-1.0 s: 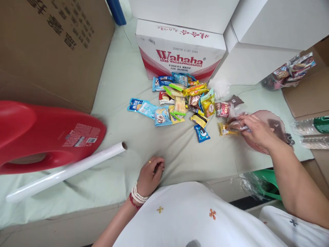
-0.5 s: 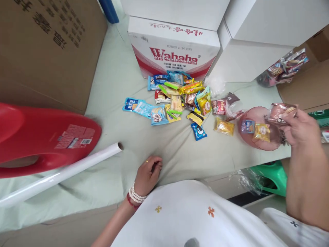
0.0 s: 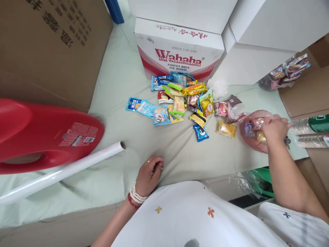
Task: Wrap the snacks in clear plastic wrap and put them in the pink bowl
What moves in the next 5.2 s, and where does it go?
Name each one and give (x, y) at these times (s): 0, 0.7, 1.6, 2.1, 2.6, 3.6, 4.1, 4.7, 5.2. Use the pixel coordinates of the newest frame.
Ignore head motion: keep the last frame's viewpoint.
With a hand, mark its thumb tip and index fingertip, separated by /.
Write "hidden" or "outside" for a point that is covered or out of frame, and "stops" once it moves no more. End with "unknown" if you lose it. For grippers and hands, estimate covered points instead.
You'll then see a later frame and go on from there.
small reddish wrapped snack packet: (235, 117) (246, 110) (256, 141) (256, 141) (256, 141) (256, 141) hidden hidden hidden
yellow wrapped snack packet: (226, 129) (226, 129) (226, 129) (226, 129) (226, 129) (268, 142) (273, 148) stops
red wrapped snack packet: (221, 109) (221, 109) (221, 109) (221, 109) (221, 109) (221, 109) (223, 108) (268, 118) (257, 132)

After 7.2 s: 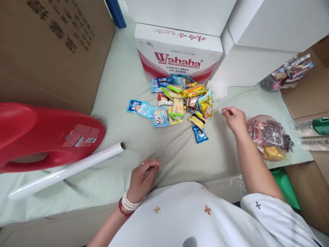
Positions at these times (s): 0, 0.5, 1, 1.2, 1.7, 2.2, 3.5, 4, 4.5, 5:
clear plastic wrap sheet: (220, 93) (221, 90) (207, 133) (195, 142) (191, 136) (180, 137) (180, 145) (183, 137) (176, 152) (178, 148)
left hand: (154, 167)/(160, 167) (154, 164)/(159, 164) (195, 146)/(193, 139) (193, 146)/(192, 146) (166, 145)/(166, 149) (169, 139)/(167, 144) (168, 161)/(172, 156) (177, 147)/(178, 148) (165, 150)/(162, 144) (165, 145)/(166, 136)
right hand: (226, 110)/(224, 111) (221, 95)/(224, 95) (219, 131)/(217, 134) (199, 140)/(200, 143) (192, 143)/(194, 143) (191, 145)/(191, 145) (189, 134)/(192, 135) (183, 146)/(185, 143) (183, 142)/(185, 145) (187, 145)/(188, 146)

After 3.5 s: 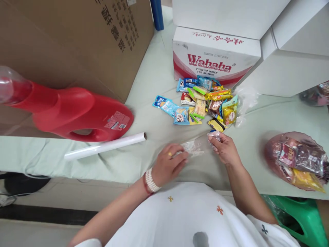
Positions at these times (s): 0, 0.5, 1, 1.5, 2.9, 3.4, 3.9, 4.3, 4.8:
clear plastic wrap sheet: (198, 145) (201, 138) (192, 151) (194, 148) (199, 154) (187, 154) (188, 156) (193, 156) (194, 156)
left hand: (184, 159)/(188, 154) (194, 147)/(194, 148) (182, 147)/(180, 141) (182, 143)/(184, 134) (184, 153)/(179, 153) (169, 154)/(166, 141) (167, 138)/(166, 144) (174, 157)/(185, 152) (172, 156)/(176, 144)
right hand: (209, 136)/(211, 138) (200, 147)/(202, 144) (201, 144)/(201, 147) (204, 147)/(204, 148) (216, 171)/(214, 171) (202, 150)/(203, 143) (213, 146)/(212, 147) (215, 147)/(213, 148) (192, 119)/(185, 117)

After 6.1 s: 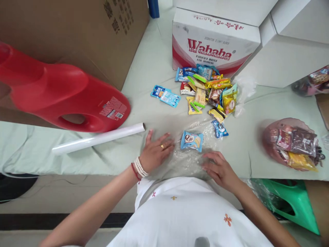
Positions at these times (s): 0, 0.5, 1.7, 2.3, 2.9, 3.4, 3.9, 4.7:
light blue square snack packet: (192, 141) (192, 141) (184, 138) (194, 136) (195, 136) (210, 145) (241, 139) (293, 130)
clear plastic wrap sheet: (192, 151) (192, 143) (178, 136) (198, 134) (195, 136) (209, 145) hidden hidden
left hand: (166, 152)/(177, 148) (174, 152)/(172, 147) (171, 130)/(170, 131) (195, 139)/(197, 141) (192, 138)/(190, 124) (197, 162)/(202, 141) (174, 154)/(174, 146) (178, 158)/(181, 156)
right hand: (207, 169)/(202, 168) (205, 132)/(207, 135) (194, 146)/(184, 142) (200, 148)/(193, 141) (200, 138)/(196, 137) (216, 143)/(212, 138) unknown

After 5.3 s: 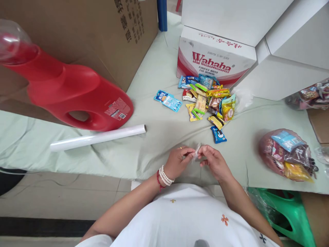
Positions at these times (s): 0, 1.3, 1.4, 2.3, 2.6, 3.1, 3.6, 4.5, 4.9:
clear plastic wrap sheet: (197, 152) (197, 149) (198, 149) (214, 153) (202, 147) (202, 132) (198, 138) (195, 145) (198, 145)
left hand: (195, 153)/(196, 155) (192, 150)/(189, 153) (187, 150)/(183, 152) (178, 161)/(179, 156) (179, 152)/(181, 152) (200, 148)/(199, 150) (182, 139)/(178, 142) (172, 164)/(176, 166) (194, 167)/(193, 166)
right hand: (202, 149)/(200, 154) (204, 149)/(204, 150) (211, 146)/(212, 147) (239, 138)/(237, 139) (223, 134)/(222, 135) (223, 138)/(218, 139) (214, 144)/(213, 146) (209, 140)/(210, 143) (211, 139)/(213, 141)

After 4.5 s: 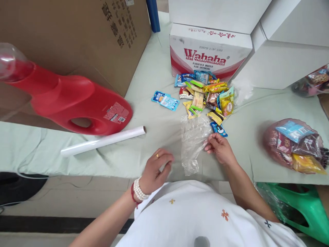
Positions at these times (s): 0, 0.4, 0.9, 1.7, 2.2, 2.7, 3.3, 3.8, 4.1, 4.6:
clear plastic wrap sheet: (194, 142) (197, 142) (194, 138) (205, 144) (214, 146) (219, 144) (205, 140) (208, 140) (208, 140) (205, 141)
left hand: (171, 162)/(175, 164) (194, 164)/(194, 163) (199, 161)/(199, 165) (197, 147)/(197, 136) (221, 148)/(218, 146) (216, 149)/(214, 149) (208, 135)/(206, 138) (206, 134)/(203, 137) (208, 133)/(205, 134) (198, 131)/(196, 134)
right hand: (207, 137)/(210, 139) (209, 135)/(213, 137) (214, 147)/(213, 147) (201, 169)/(195, 162) (204, 170)/(198, 165) (232, 142)/(226, 145) (211, 126)/(212, 129) (212, 121)/(215, 126) (207, 126)/(207, 128) (204, 127)/(205, 130)

